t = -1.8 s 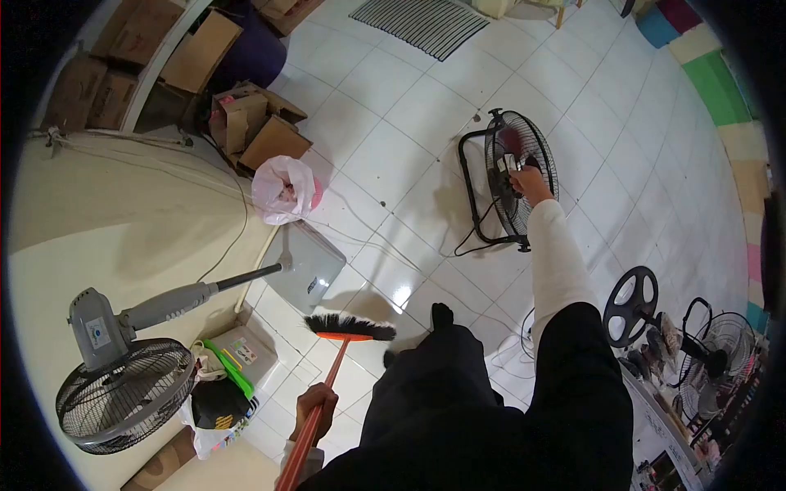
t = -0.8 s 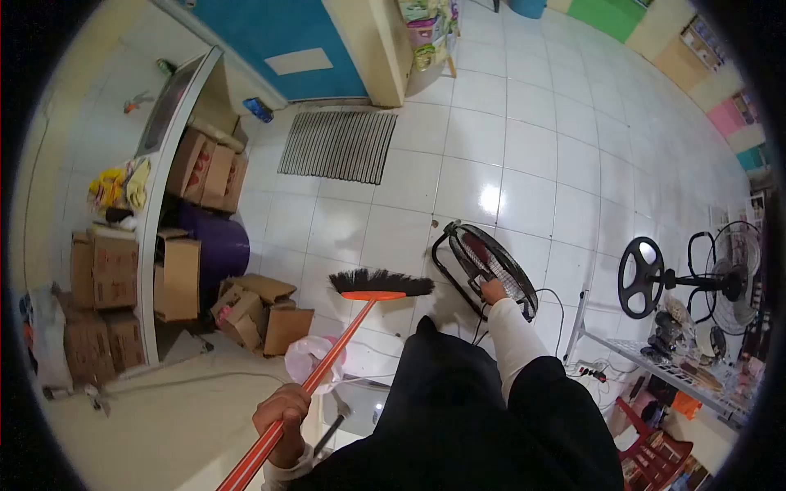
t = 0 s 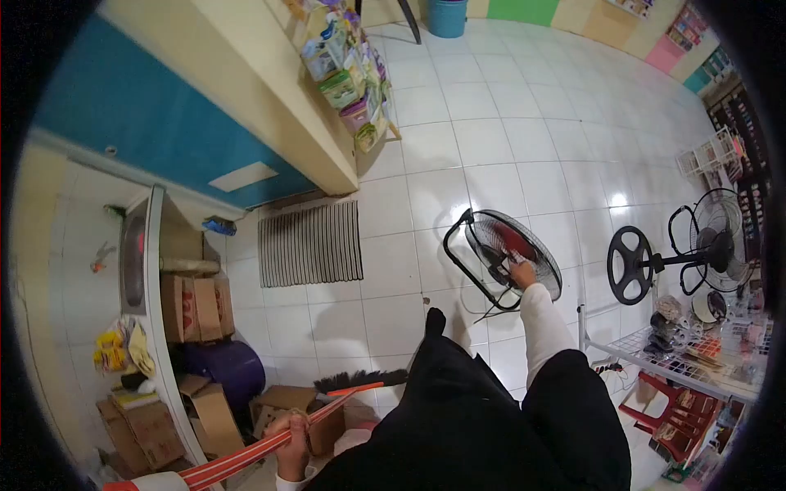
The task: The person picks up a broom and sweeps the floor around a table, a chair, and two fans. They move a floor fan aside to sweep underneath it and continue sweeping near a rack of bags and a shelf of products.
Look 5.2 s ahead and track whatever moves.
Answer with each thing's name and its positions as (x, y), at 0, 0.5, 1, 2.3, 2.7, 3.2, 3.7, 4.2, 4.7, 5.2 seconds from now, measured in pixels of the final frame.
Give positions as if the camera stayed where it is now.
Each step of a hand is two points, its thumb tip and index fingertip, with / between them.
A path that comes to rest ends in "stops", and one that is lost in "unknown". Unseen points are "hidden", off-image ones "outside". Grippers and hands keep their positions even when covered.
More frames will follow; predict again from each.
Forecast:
orange broom with black bristles: (313, 417) (333, 216) (346, 148) (579, 186) (672, 191) (688, 155) (668, 167) (658, 179) stops
small black floor fan with red blades: (504, 258) (485, 204) (480, 178) (473, 177) stops
left hand: (296, 414)/(303, 432) (313, 221)/(304, 247) (329, 161)/(316, 176) (595, 195)/(583, 206) (677, 176)/(668, 184) (689, 138)/(683, 144) (673, 145)/(665, 149) (674, 148)/(664, 150) (674, 154)/(665, 155) (672, 155)/(664, 157)
right hand: (510, 262)/(513, 267) (495, 191)/(500, 199) (472, 161)/(481, 167) (568, 353)/(567, 354) (612, 348)/(607, 349) (646, 271)/(641, 274) (649, 263)/(646, 263) stops

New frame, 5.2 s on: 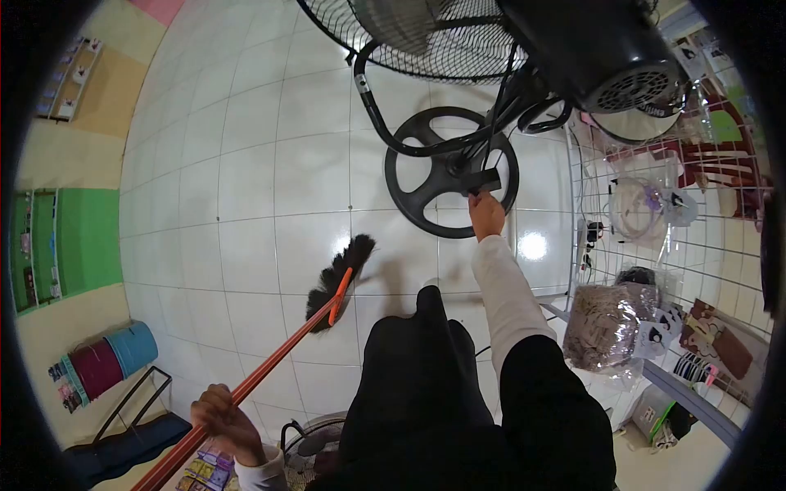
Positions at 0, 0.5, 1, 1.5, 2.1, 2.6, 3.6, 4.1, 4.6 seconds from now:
orange broom with black bristles: (278, 356) (273, 459) outside hidden hidden outside hidden (702, 456) (701, 449)
left hand: (196, 416)/(217, 419) (290, 459)/(285, 471) outside outside (587, 450)/(605, 419) (481, 417)/(478, 383) (445, 370)/(432, 338) (373, 389)/(357, 364) (436, 369)/(419, 335)
right hand: (472, 196)/(479, 198) (464, 374)/(468, 370) unknown

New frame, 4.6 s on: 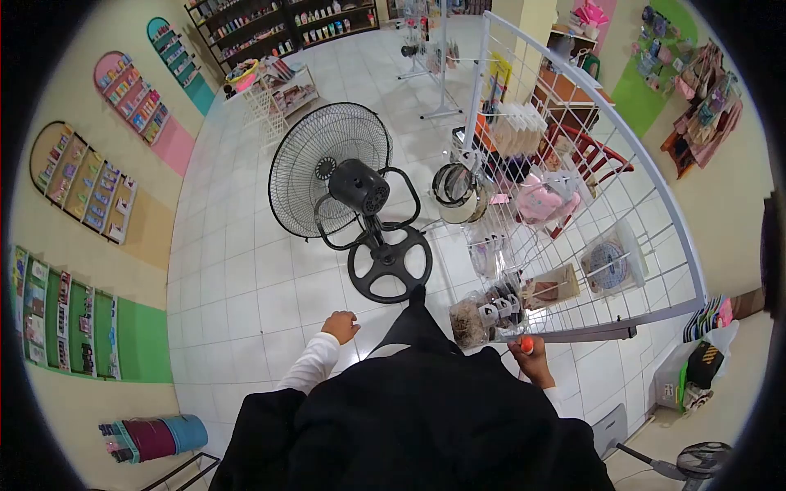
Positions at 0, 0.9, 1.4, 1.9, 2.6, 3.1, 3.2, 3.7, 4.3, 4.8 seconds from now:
orange broom with black bristles: (527, 345) (536, 353) (530, 365) (507, 357) (396, 337) (213, 307) (242, 316) (224, 302) (233, 278) (239, 275)
black pedestal fan with wheel-shaped base: (357, 194) (357, 194) (357, 194) (357, 194) (357, 194) (357, 194) (357, 194) (301, 170) (308, 166) (312, 167)
left hand: (358, 328)/(354, 321) (367, 325)/(361, 319) (359, 331)/(354, 325) (335, 352)/(330, 346) (341, 331)/(342, 322) (246, 313)/(249, 303) (251, 314)/(248, 307) (232, 301)/(227, 298) (240, 278)/(237, 279) (246, 276)/(243, 277)
right hand: (509, 343)/(519, 352) (519, 351)/(528, 361) (513, 363)/(521, 373) (488, 361)/(498, 367) (379, 313)/(396, 330) (181, 323)/(184, 307) (187, 313)/(180, 286) (324, 177)/(325, 153) (319, 183)/(323, 156) (311, 184)/(318, 159)

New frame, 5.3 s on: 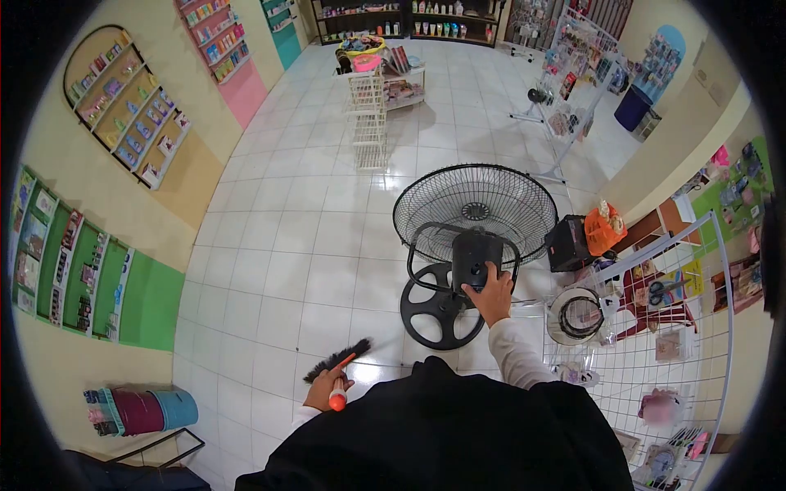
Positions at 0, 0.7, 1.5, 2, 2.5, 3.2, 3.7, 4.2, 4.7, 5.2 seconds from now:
orange broom with black bristles: (336, 376) (338, 378) (380, 400) outside outside outside hidden outside (684, 464) (701, 416)
left hand: (351, 383)/(343, 378) (354, 383)/(345, 379) (383, 412)/(379, 405) outside outside outside outside outside (667, 466)/(666, 465) (686, 421)/(686, 420)
right hand: (468, 288)/(491, 262) (461, 283)/(489, 262) (461, 383)/(463, 369) outside unknown

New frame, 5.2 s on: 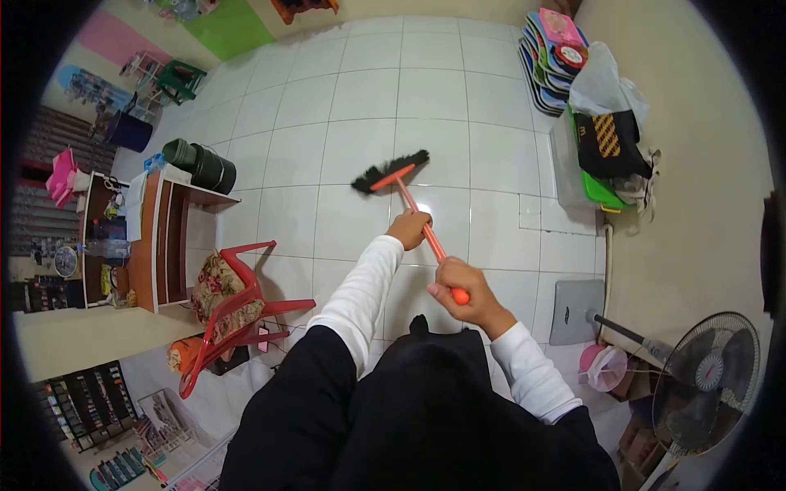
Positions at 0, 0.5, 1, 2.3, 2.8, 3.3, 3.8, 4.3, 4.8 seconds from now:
orange broom with black bristles: (415, 215) (378, 268) (311, 232) (274, 117) (359, 76) (544, 225) (457, 126) (530, 41) (487, 40)
left hand: (429, 232)/(428, 226) (422, 276)/(409, 281) (355, 236)/(352, 245) (308, 141)/(303, 140) (421, 111)/(399, 116) (532, 264)/(530, 256) (450, 161)/(443, 155) (555, 100)/(545, 98) (495, 76)/(490, 73)
right hand: (431, 288)/(447, 290) (416, 200)/(432, 208) (295, 195)/(319, 196) (240, 114)/(251, 107) outside/(440, 15) (540, 208)/(559, 213) (484, 137)/(497, 144) (620, 2)/(618, 20) (450, 19)/(463, 22)

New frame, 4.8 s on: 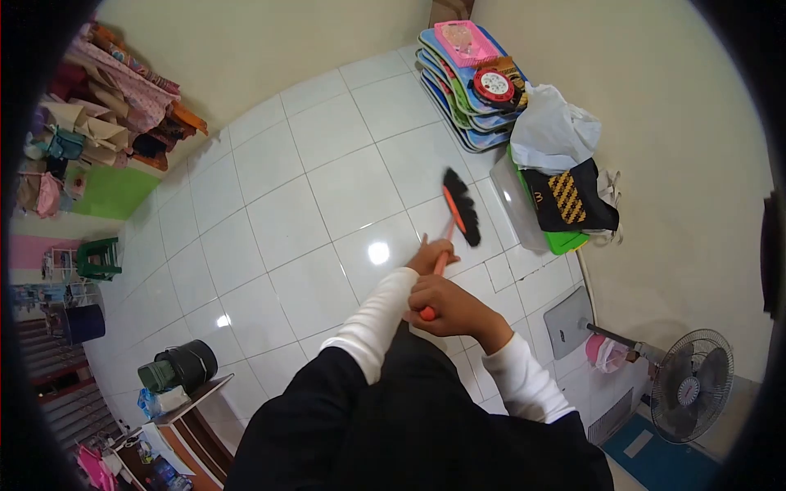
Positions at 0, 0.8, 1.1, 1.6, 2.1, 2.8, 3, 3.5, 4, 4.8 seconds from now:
orange broom with black bristles: (445, 248) (372, 257) (488, 191) (417, 109) (379, 73) (406, 56) (384, 45) (302, 71) (377, 30) (298, 49)
left hand: (457, 264)/(449, 260) (405, 259)/(392, 259) (506, 218)/(498, 215) (428, 139)/(419, 140) (395, 110)/(383, 114) (418, 92)/(414, 91) (398, 80)/(393, 80) (322, 108)/(319, 110) (413, 61)/(412, 62) (334, 65)/(325, 73)
right hand: (409, 317)/(429, 314) (483, 290)/(500, 297) (554, 186)/(577, 202) (411, 132)/(428, 130) (435, 41)/(457, 46) (366, 51)/(379, 53) (349, 37)/(364, 37) (329, 26)/(343, 28) outside (353, 0)/(355, 4)

